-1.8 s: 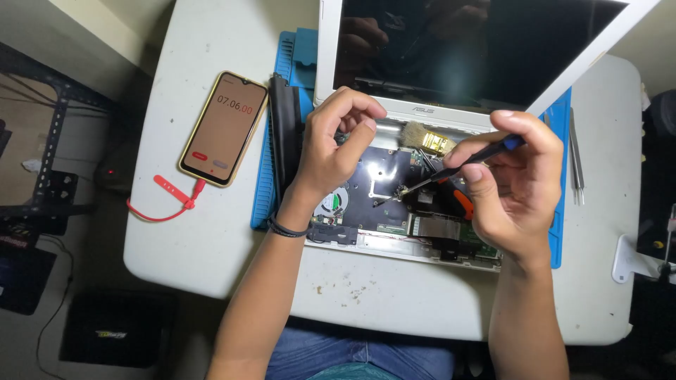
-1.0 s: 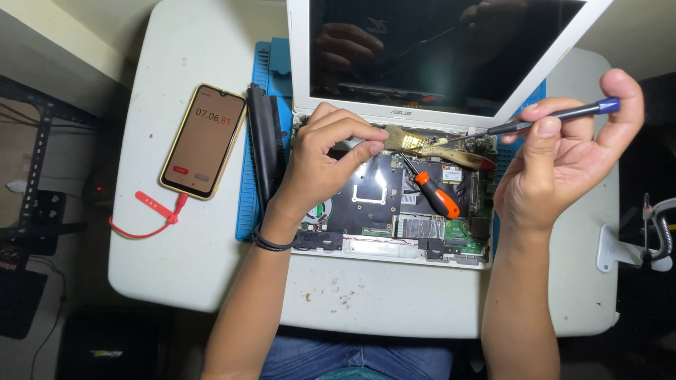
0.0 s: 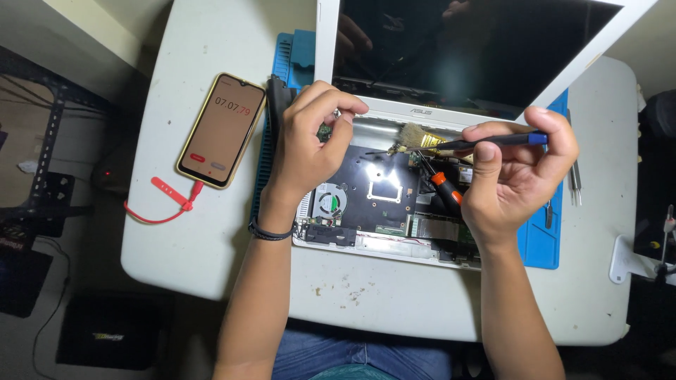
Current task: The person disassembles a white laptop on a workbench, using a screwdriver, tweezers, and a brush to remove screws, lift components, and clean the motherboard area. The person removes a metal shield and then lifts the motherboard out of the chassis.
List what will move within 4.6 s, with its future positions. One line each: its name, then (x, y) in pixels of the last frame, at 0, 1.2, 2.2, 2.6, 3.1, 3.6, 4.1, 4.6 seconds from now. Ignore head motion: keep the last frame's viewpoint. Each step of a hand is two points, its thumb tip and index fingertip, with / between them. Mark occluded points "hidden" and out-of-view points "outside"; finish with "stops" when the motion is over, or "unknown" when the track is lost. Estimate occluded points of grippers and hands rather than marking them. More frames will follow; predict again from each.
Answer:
black precision screwdriver with blue cap: (461, 145) (382, 131) (378, 112) (386, 109) (376, 118) (384, 117) (387, 120) (393, 120)
left hand: (342, 116)/(364, 116) (347, 124)/(366, 131) (369, 125)/(379, 104) (379, 124)/(381, 101) (383, 130)/(374, 120) (344, 108)/(362, 101) (332, 101)/(351, 97) (329, 100)/(352, 97)
right hand: (492, 138)/(528, 118) (401, 123)/(414, 100) (396, 97)/(373, 80) (411, 100)/(379, 84) (387, 91)/(374, 86) (419, 107)/(397, 96) (409, 118)/(400, 105) (405, 100)/(410, 106)

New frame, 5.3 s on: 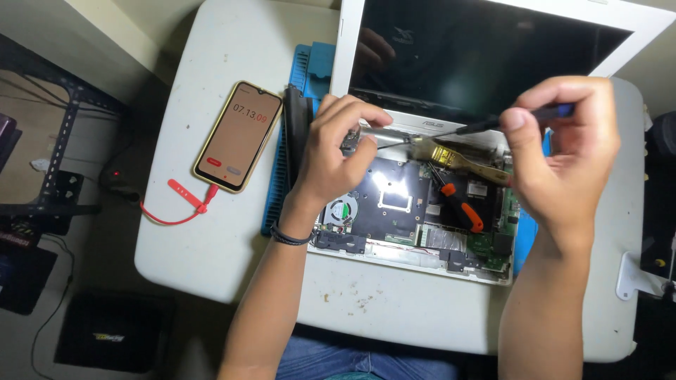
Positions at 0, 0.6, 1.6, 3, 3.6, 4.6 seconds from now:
black precision screwdriver with blue cap: (475, 128) (508, 139) (490, 146) (417, 221) hidden (404, 216)
left hand: (367, 137)/(388, 131) (411, 139)/(412, 140) (418, 149)/(421, 140) (386, 157)/(406, 151) stops
right hand: (515, 103)/(531, 106) (555, 125)/(571, 131) (532, 137)/(548, 130) (411, 230)/(401, 220) (407, 253)/(387, 256) (413, 197)/(411, 197)

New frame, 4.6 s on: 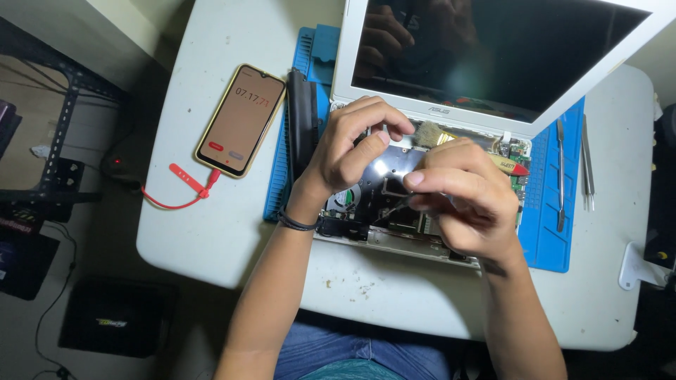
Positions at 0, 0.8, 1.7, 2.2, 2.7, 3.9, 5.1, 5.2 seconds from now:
black precision screwdriver with blue cap: (407, 203) (403, 206) (419, 202) (418, 195) (425, 195) stops
left hand: (387, 139)/(407, 138) (389, 135)/(408, 137) (389, 124)/(412, 136) stops
right hand: (415, 184)/(414, 183) (405, 199)/(409, 192) (428, 211)/(422, 180) (435, 189)/(445, 157) (442, 192)/(450, 168) (440, 201)/(471, 163) (450, 185)/(469, 158) (444, 190)/(464, 163)

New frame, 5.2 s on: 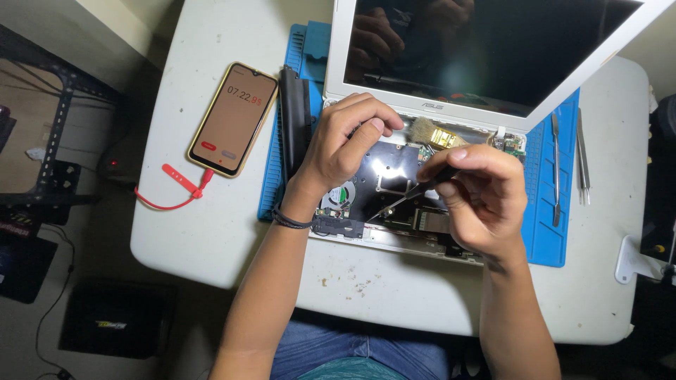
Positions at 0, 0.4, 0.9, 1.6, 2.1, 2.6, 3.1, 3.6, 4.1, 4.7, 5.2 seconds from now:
black precision screwdriver with blue cap: (421, 188) (417, 195) (470, 161) (539, 129) (502, 133) (429, 138) (394, 115) (372, 103) (361, 86) (360, 76) (358, 79)
left hand: (381, 119)/(402, 129) (385, 119)/(404, 129) (388, 135)/(403, 139) (415, 134)/(414, 139) (433, 153)/(421, 148) (313, 90)/(350, 98) (305, 101)/(324, 98) (340, 106)/(359, 101) (354, 97)/(366, 78) (350, 94)/(356, 74) (363, 91)/(349, 92)
right hand: (438, 185)/(457, 157) (425, 197)/(448, 165) (503, 152)/(552, 130) (595, 118)/(653, 105) (547, 123)/(597, 104) (463, 141)/(504, 137) (422, 113)/(453, 110) (408, 98)/(403, 70) (387, 75)/(361, 40) (367, 64)/(358, 25) (392, 105)/(344, 50)

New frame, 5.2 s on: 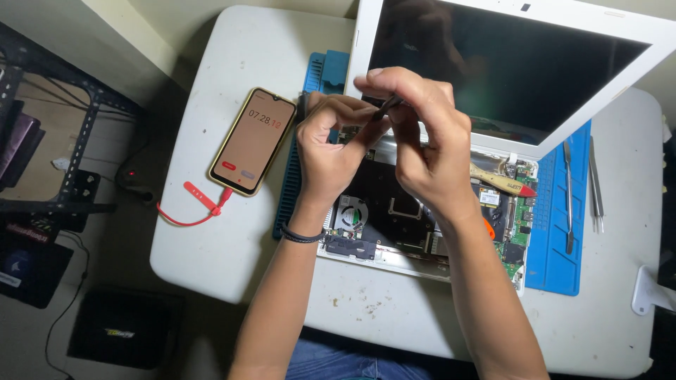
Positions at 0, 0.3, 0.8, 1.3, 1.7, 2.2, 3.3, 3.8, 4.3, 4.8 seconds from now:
black precision screwdriver with blue cap: (382, 110) (384, 116) (405, 117) (407, 119) (406, 123) (404, 122) (412, 125) (470, 114) (511, 112) (472, 127)
left hand: (386, 119)/(373, 120) (358, 135)/(373, 110) (332, 118)/(360, 104) (333, 116)/(360, 106) (334, 119)/(361, 105) (336, 119)/(363, 108) (337, 118)/(365, 110) (369, 141)/(382, 131) (390, 130)/(390, 129) (413, 149)/(407, 143)
right hand: (415, 135)/(373, 86) (417, 98)/(385, 88) (413, 109)/(432, 97) (435, 115)/(426, 104) (435, 126)/(420, 113) (404, 123)/(426, 109) (434, 121)/(433, 117) (505, 89)/(537, 86) (557, 80)/(591, 81) (492, 104)/(520, 97)

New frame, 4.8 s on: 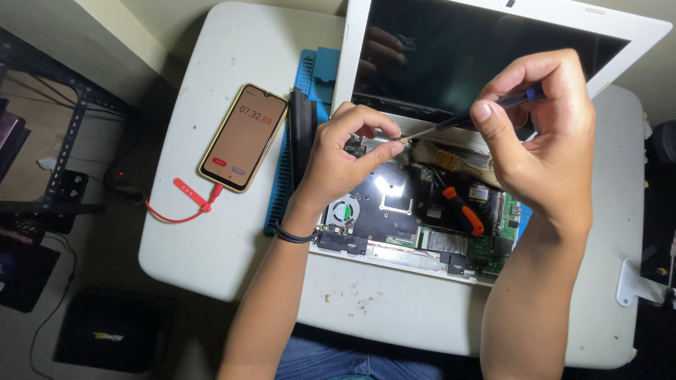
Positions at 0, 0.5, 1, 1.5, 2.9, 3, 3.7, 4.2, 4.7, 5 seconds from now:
black precision screwdriver with blue cap: (458, 120) (393, 129) (379, 131) (373, 134) (350, 114) (349, 115) (344, 117) (349, 120) (349, 115) (345, 123)
left hand: (401, 144)/(396, 138) (341, 116)/(360, 112) (354, 130)/(365, 127) (354, 135)/(365, 139) (347, 132)/(357, 118) (349, 133)/(353, 131) (351, 131)/(342, 125) (355, 132)/(352, 120) (346, 131)/(358, 117) (357, 135)/(332, 135)
right hand: (477, 97)/(504, 91) (408, 110)/(423, 105) (394, 116)/(407, 112) (403, 139)/(382, 121) (359, 115)/(338, 99) (363, 120)/(339, 113) (345, 115)/(326, 109) (371, 128)/(326, 111) (370, 116)/(336, 102) (344, 130)/(323, 91)

